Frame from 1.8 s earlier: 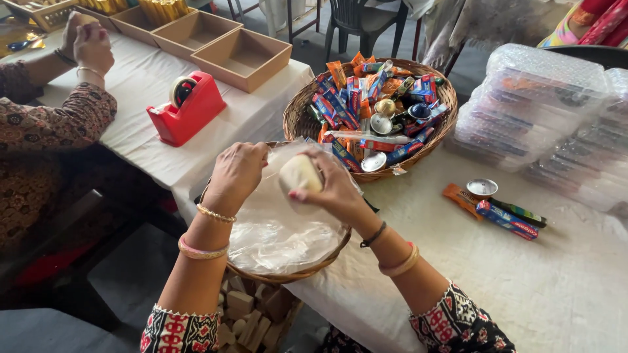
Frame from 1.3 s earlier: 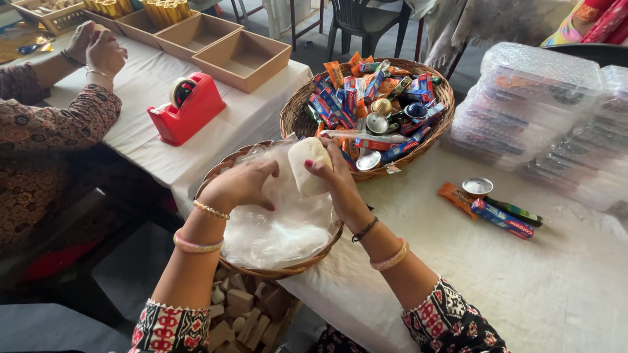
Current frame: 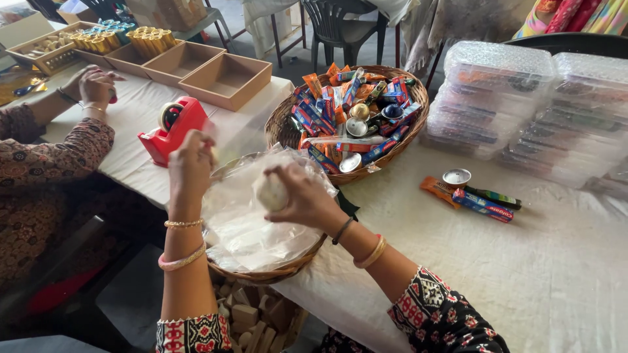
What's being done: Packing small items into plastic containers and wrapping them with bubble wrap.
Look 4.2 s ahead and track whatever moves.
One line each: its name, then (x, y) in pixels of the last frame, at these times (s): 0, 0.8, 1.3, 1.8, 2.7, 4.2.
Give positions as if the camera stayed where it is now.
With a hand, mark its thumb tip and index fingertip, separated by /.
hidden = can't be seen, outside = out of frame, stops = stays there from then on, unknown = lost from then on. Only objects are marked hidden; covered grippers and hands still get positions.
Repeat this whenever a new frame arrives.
smooth white stone: (272, 191) (273, 207) stops
small clear plastic bag: (221, 147) (434, 214) (463, 221) (468, 218) (445, 216) (455, 213)
blue and red Colgate toothpaste box: (483, 206) (483, 206) (483, 206) (483, 206) (512, 208) (517, 214)
left hand: (207, 144)/(212, 144) (434, 169)/(419, 169) (455, 201)/(449, 192) (461, 199)/(446, 197) (434, 191)/(428, 185) (439, 186)/(430, 182)
right hand: (266, 222)/(267, 176) (454, 189)/(456, 187) (491, 208)/(499, 198) (520, 202)/(525, 191) (520, 215)/(524, 201) (511, 213)/(516, 202)

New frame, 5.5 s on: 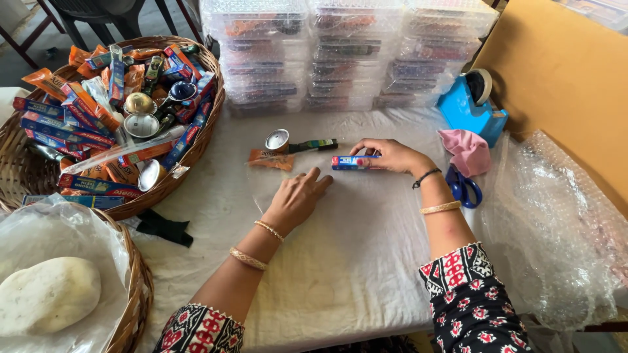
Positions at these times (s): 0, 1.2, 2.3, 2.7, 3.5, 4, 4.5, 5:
blue and red Colgate toothpaste box: (353, 163) (330, 179) (303, 187) (290, 191) (279, 190) (279, 206) (274, 209) (263, 206)
left hand: (322, 190)/(329, 178) (306, 171)/(309, 164) (308, 177)/(307, 163) (292, 162)/(286, 148) (269, 162)/(261, 159) (272, 163)/(270, 156) (275, 159)/(266, 156) (256, 167)/(248, 168)
right hand: (358, 167)/(354, 154) (332, 163)/(330, 170) (311, 157)/(303, 165) (310, 161)/(293, 170) (301, 172)/(298, 166) (295, 209)/(289, 194) (292, 207)/(282, 195) (319, 153)/(317, 140)

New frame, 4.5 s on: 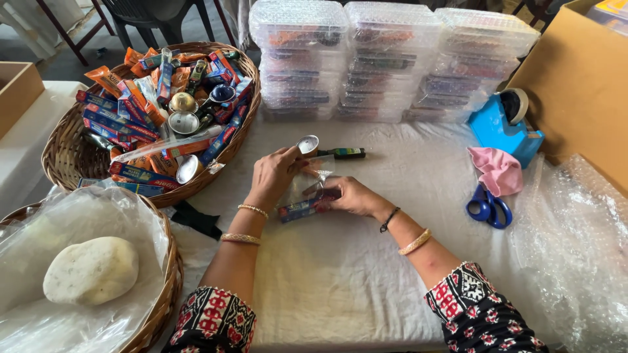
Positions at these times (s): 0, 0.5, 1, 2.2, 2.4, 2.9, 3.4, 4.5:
small clear plastic bag: (304, 192) (303, 192) (300, 190) (298, 186) (300, 183) (296, 181) stops
blue and red Colgate toothpaste box: (306, 207) (289, 200) stops
small dark green tube: (342, 153) (340, 154) (362, 145) (290, 187) stops
orange sachet: (298, 163) (298, 163) (298, 163) (298, 163) (298, 163) (298, 163) (332, 164) (318, 164)
left hand: (305, 161)/(297, 157) (286, 168)/(278, 168) (280, 168)/(276, 167) (274, 167)/(276, 161) (273, 167)/(277, 161) (281, 159)/(276, 157) stops
right hand: (318, 209)/(309, 196) (347, 159)/(346, 146) (361, 163)/(358, 148) (319, 171)/(307, 161) (324, 161)/(314, 158) (334, 159)/(331, 151) (352, 158)/(342, 152) (336, 158)/(337, 151)

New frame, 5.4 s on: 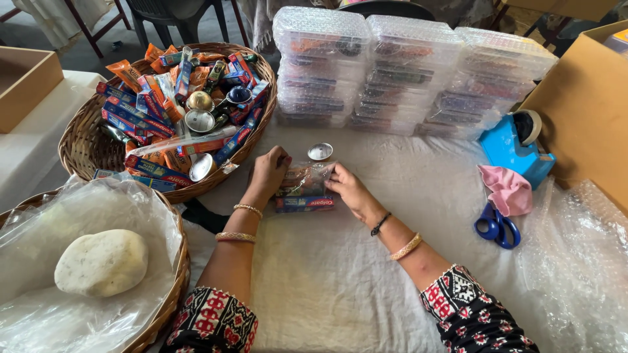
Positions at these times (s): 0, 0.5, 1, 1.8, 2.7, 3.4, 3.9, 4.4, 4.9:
small clear plastic bag: (304, 186) (305, 186) (304, 185) (307, 182) (284, 177) (292, 177) (297, 178) stops
orange sachet: (302, 178) (292, 170) stops
gold cup with silver foil lid: (320, 153) (324, 152) (321, 147) (325, 166) hidden hidden hidden hidden hidden
left hand: (290, 158)/(285, 157) (296, 160)/(292, 160) (293, 160)/(289, 160) (291, 157)/(289, 157) (334, 186)/(329, 161) (339, 194)/(336, 179) (345, 193)/(354, 165) (339, 200)/(348, 176) (340, 197)/(346, 177)
right hand: (328, 181)/(325, 172) (338, 164)/(326, 145) (340, 162)/(319, 150) (335, 171)/(332, 158) (330, 171)/(327, 159) (339, 172)/(342, 166) (489, 164)/(489, 153) outside outside

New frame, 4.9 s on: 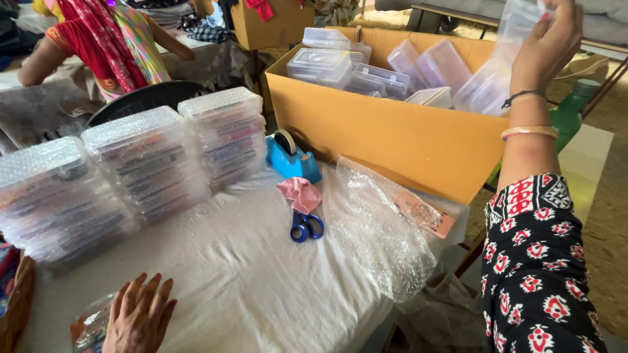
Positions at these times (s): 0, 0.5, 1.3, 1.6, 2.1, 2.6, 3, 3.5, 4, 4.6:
small clear plastic bag: (94, 326) (94, 326) (94, 326) (94, 326) (94, 326) (94, 326) (94, 326) (94, 326) (94, 326) (136, 281)
blue and red Colgate toothpaste box: outside outside outside outside outside outside outside outside outside (119, 302)
small dark green tube: (80, 342) (80, 342) (80, 342) (80, 342) (80, 342) (80, 342) (80, 342) hidden hidden (152, 277)
orange sachet: (85, 324) (85, 324) (85, 324) (85, 324) (85, 324) (85, 324) (85, 324) hidden hidden (151, 263)
gold cup with silver foil lid: hidden hidden (119, 302) (119, 302) (119, 302) (119, 302) (119, 302) (119, 302) (119, 302) (155, 255)
clear hinged plastic container: (502, 64) (360, 108) (199, 278) (196, 279) (211, 278) (210, 277) (192, 273) (108, 265) (35, 280) (76, 286)
pink cloth: (299, 194) (299, 194) (289, 194) (285, 197) (143, 263) (155, 281) (155, 294) (243, 183) (275, 192) (275, 192)
left hand: (174, 302)/(168, 280) (181, 298)/(172, 275) (150, 292)/(155, 275) (142, 291)/(153, 275) (162, 288)/(166, 270) (162, 290)/(165, 271) (154, 290)/(150, 273) (50, 295)/(49, 280) outside (1, 314)/(23, 296)
right hand: (550, 22)/outside (445, 13)/(455, 20) (289, 201)/(290, 198) (299, 196)/(293, 188) (162, 294)/(143, 292) (181, 284)/(173, 279) (181, 297)/(158, 290) (258, 196)/(258, 193) (162, 270)/(168, 257) (175, 224)/(180, 220)

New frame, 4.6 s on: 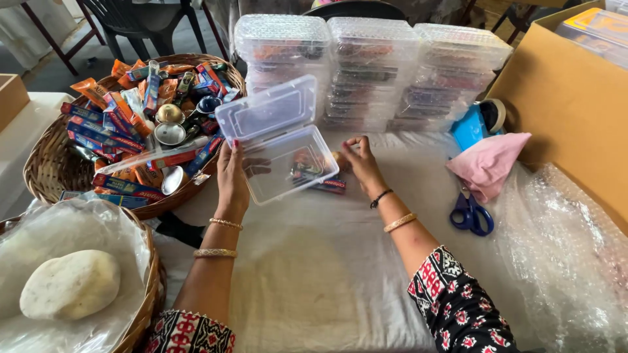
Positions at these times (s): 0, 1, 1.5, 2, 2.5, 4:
small clear plastic bag: (319, 172) (321, 179) (320, 184) (324, 187) (326, 187) (329, 186)
blue and red Colgate toothpaste box: (320, 182) (329, 193) (323, 196) (330, 195) stops
small dark green tube: (312, 175) (319, 185) (314, 189) hidden hidden hidden
orange sachet: (309, 162) (300, 172) hidden hidden hidden hidden
gold cup with silver foil lid: (338, 159) (330, 165) (323, 173) (322, 176) (325, 174) (328, 172)
clear hinged plastic container: (282, 149) (310, 171) stops
left hand: (236, 140)/(246, 135) (274, 152)/(262, 148) (292, 161)/(288, 156) (310, 193)/(302, 182) (314, 198)/(315, 178) (314, 200)/(318, 181)
right hand: (347, 141)/(350, 140) (325, 154)/(330, 146) (321, 163)/(324, 158) (319, 178)/(316, 169) (335, 184)/(322, 162) (334, 181)/(333, 164)

